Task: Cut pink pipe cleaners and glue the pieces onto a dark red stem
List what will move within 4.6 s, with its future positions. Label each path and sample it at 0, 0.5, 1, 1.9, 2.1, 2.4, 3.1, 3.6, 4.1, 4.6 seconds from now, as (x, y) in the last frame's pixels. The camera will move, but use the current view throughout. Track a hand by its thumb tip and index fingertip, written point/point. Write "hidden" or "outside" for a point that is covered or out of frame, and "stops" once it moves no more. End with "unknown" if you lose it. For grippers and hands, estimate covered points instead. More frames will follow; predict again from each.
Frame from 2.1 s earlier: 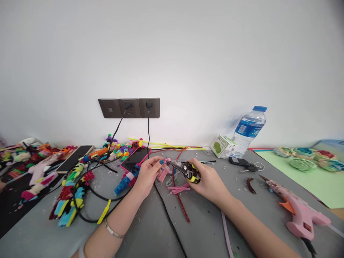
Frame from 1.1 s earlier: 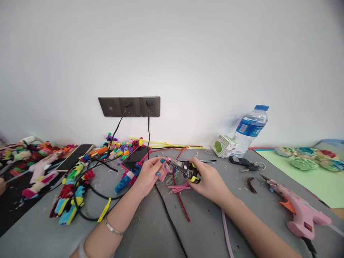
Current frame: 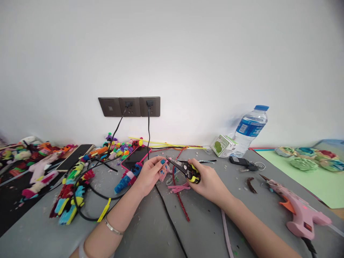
black and yellow pliers: (190, 171) (191, 170) (195, 163) (191, 165) (191, 166) (192, 166) (190, 170) (191, 170) (196, 163) (197, 163)
short pink pipe cleaner piece: (166, 161) (166, 161) (153, 160) (157, 159) (155, 160) (149, 159) (167, 163) (166, 163) (164, 157) (165, 158)
left hand: (165, 160)/(166, 161) (164, 158)/(166, 159) (153, 161)/(151, 161) (159, 169)/(156, 160) (156, 167)/(150, 158) (150, 161)/(148, 156) (166, 160)/(167, 167) (168, 161)/(166, 171) (164, 158)/(162, 166) (163, 159)/(162, 157)
right hand: (191, 179)/(188, 170) (191, 178)/(188, 171) (194, 170)/(194, 166) (191, 173)/(191, 167) (192, 173)/(190, 166) (192, 173)/(191, 166) (191, 178)/(188, 169) (191, 179)/(188, 169) (193, 169)/(193, 160) (195, 168)/(195, 158)

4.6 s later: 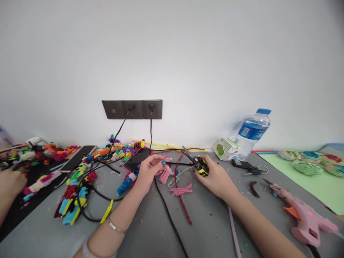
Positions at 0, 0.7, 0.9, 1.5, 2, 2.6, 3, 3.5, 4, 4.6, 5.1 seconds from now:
black and yellow pliers: (199, 165) (200, 165) (200, 164) (199, 165) (201, 165) (201, 166) (207, 166) stops
short pink pipe cleaner piece: (167, 160) (159, 163) (158, 163) (159, 164) hidden hidden hidden hidden hidden hidden hidden
short pink pipe cleaner piece: hidden hidden hidden hidden (181, 189) (183, 187) (180, 178) (182, 176) (180, 174) (183, 177) (185, 178)
left hand: (166, 161)/(164, 159) (157, 163)/(160, 162) (156, 164)/(159, 162) (157, 165)/(160, 162) (182, 191)/(184, 187) (180, 183)/(181, 187) (177, 177)/(179, 180) (180, 174)/(176, 174) (179, 172)/(177, 171) (181, 174)/(177, 174) (186, 182)/(181, 183)
right hand: (197, 170)/(198, 160) (197, 170)/(198, 159) (198, 169)/(199, 159) (197, 171)/(197, 161) (199, 170)/(199, 159) (197, 165)/(196, 159) (184, 178)/(180, 174) (187, 173)/(185, 177) (187, 174)/(185, 177) (189, 177)/(189, 179) (186, 175)/(189, 178)

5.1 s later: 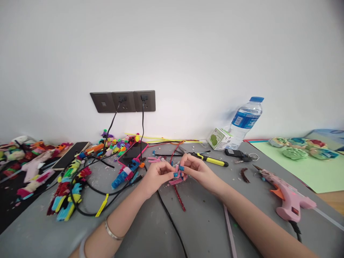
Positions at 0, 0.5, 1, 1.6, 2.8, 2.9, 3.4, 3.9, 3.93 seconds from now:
left hand: (180, 173)/(175, 174) (174, 172)/(175, 173) (174, 171)/(176, 167) (173, 169)/(175, 167) (175, 170)/(177, 169) (175, 170)/(177, 169) (174, 168)/(174, 170) stops

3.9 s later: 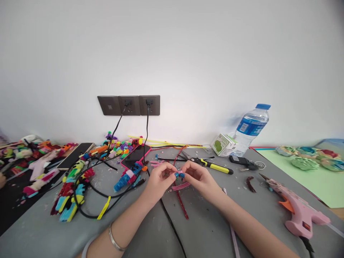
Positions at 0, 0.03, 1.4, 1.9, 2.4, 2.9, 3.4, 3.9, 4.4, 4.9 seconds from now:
short pink pipe cleaner piece: (179, 173) (179, 172) (177, 167) (174, 166) (175, 166) (172, 164) (166, 159) (169, 161) stops
pink hot glue gun: (297, 206) (297, 206) (297, 206) (297, 206) (295, 190) (293, 163) (204, 159) (202, 164) stops
left hand: (178, 173)/(177, 174) (178, 173)/(177, 174) (175, 167)/(172, 166) (174, 166)/(171, 165) (173, 166)/(171, 165) (169, 164)/(168, 162) (163, 160)/(163, 159) (165, 162)/(166, 162) stops
right hand: (180, 171)/(182, 175) (180, 171)/(182, 175) (191, 176)/(184, 170) unknown

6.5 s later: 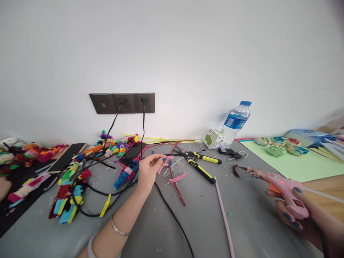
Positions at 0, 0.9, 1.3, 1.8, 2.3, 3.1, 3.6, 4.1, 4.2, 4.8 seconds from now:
black and yellow pliers: (195, 160) (195, 160) (195, 160) (195, 160) (195, 160) (193, 156) (193, 149) (199, 142) (199, 142) (184, 155)
short pink pipe cleaner piece: (169, 158) (169, 157) (168, 157) (169, 157) (170, 158) (167, 157) (167, 156) (164, 156) (165, 155) (157, 150)
pink hot glue gun: (282, 187) (281, 196) stops
left hand: (165, 158)/(165, 157) (167, 158)/(167, 156) (167, 157)/(164, 157) (168, 160)/(163, 160) (168, 160)/(165, 160) (165, 160)/(163, 157) (164, 159)/(163, 157) (162, 159)/(161, 155) (163, 158)/(161, 155) (158, 153)/(155, 151)
right hand: (285, 187)/(269, 193) (266, 188)/(265, 185) (182, 149)/(179, 153) (172, 161)/(171, 157) (175, 158)/(174, 155) (187, 158)/(192, 152) (186, 152)/(188, 145) (204, 140)/(194, 135) (197, 142)/(193, 137) (184, 161)/(182, 152)

